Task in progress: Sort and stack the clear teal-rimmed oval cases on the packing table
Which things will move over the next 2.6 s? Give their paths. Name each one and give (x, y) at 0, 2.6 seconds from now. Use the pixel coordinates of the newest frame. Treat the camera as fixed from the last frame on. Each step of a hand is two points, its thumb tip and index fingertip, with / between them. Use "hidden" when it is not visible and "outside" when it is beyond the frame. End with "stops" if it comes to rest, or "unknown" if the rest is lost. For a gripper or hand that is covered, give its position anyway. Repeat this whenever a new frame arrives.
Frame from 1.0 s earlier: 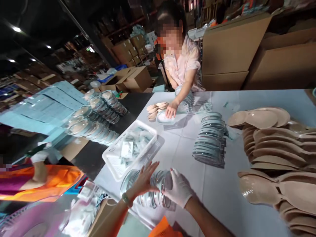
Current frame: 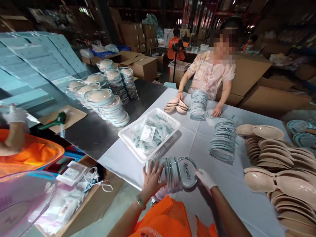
clear teal-rimmed oval case: (187, 173) (105, 153)
row of teal-rimmed oval cases: (163, 174) (172, 173)
left hand: (162, 183)/(163, 164) (121, 163)/(122, 159)
right hand: (195, 170)/(195, 174) (202, 173)/(203, 170)

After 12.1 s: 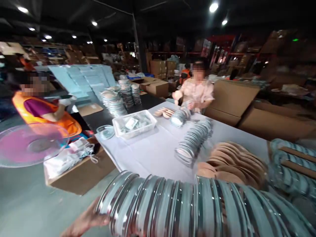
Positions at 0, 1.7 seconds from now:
clear teal-rimmed oval case: (106, 132) (96, 111)

